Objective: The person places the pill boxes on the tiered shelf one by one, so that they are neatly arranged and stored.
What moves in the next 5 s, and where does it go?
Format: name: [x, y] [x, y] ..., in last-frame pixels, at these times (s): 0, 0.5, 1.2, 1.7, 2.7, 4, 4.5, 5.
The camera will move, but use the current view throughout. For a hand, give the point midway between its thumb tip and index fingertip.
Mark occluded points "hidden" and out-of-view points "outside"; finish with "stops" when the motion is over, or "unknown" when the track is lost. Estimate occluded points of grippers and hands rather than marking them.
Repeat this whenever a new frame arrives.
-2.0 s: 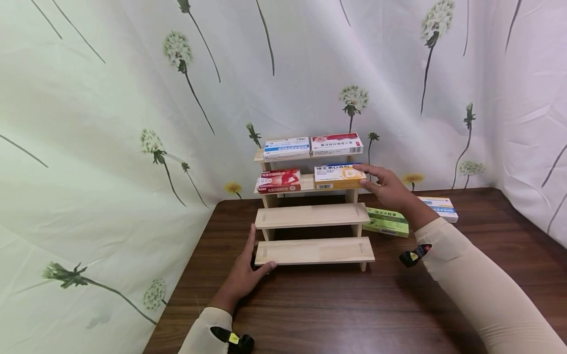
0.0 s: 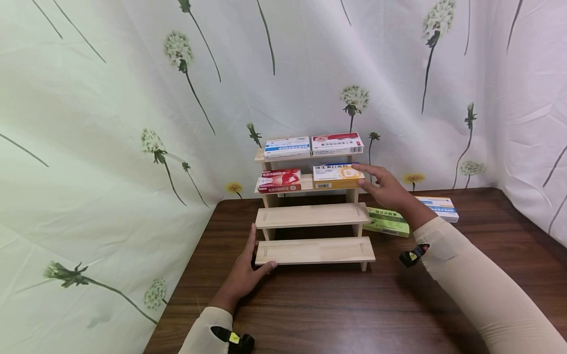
right hand: [343, 174] [343, 173] [348, 174] [363, 172] [381, 184] [415, 193] [421, 199] [423, 204]

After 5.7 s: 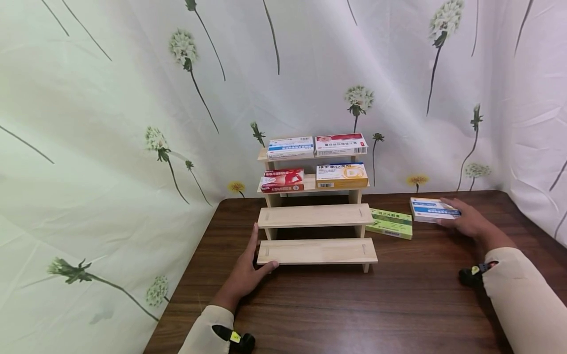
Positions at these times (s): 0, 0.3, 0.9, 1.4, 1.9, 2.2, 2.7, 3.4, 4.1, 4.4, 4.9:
blue and white pill box: [436, 209] [436, 209] [435, 209] [436, 208] [437, 208] [437, 206] [438, 203] [434, 201] [428, 198] [425, 198] [418, 201]
right hand: [428, 209] [429, 208] [431, 210] [432, 208] [433, 205] [434, 203] [436, 201] [432, 199] [427, 196] [424, 196] [418, 200]

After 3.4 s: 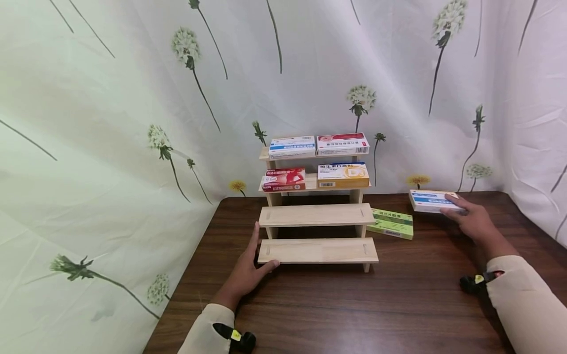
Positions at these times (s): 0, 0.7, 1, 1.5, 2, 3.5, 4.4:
blue and white pill box: [436, 202] [431, 199] [427, 199] [421, 201] [415, 205] [385, 213] [350, 218]
right hand: [433, 200] [428, 196] [425, 197] [419, 200] [413, 204] [383, 216] [346, 223]

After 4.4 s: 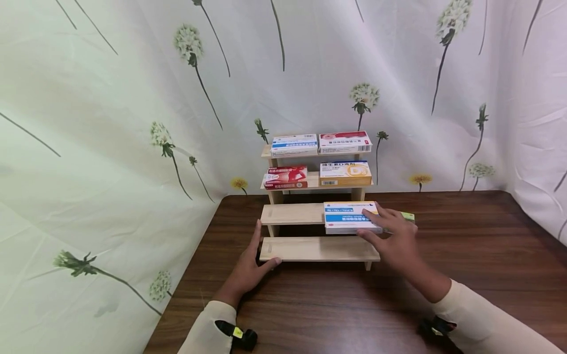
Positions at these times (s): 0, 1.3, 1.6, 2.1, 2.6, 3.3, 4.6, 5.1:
blue and white pill box: [352, 216] [300, 211] [292, 211] stops
right hand: [348, 222] [295, 215] [287, 214] [282, 212] stops

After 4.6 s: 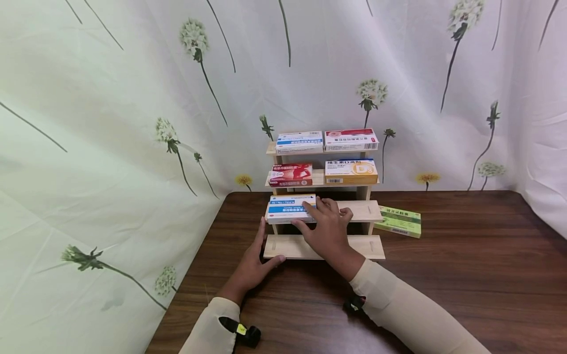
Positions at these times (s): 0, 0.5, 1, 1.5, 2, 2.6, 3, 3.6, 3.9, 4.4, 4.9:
right hand: [286, 212] [286, 212] [287, 212] [298, 210] [309, 212] [326, 212] [342, 211] [369, 207] [380, 204] [390, 204] [394, 210]

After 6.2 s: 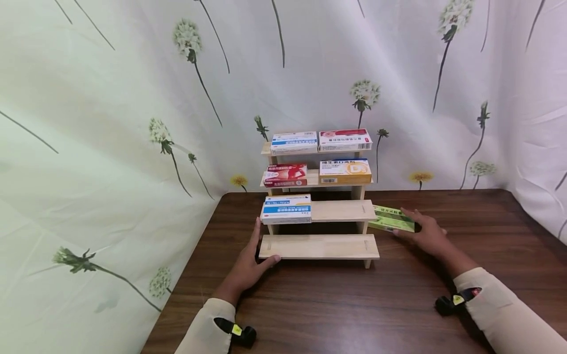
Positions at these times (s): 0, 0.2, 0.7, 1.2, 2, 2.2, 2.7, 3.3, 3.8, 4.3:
green pill box: [392, 219] [392, 219] [392, 219] [395, 218] [399, 211] [398, 211] [403, 207] [410, 201] [413, 193] [415, 191]
right hand: [386, 218] [386, 220] [387, 221] [389, 220] [396, 212] [397, 212] [402, 209] [407, 203] [411, 195] [413, 195]

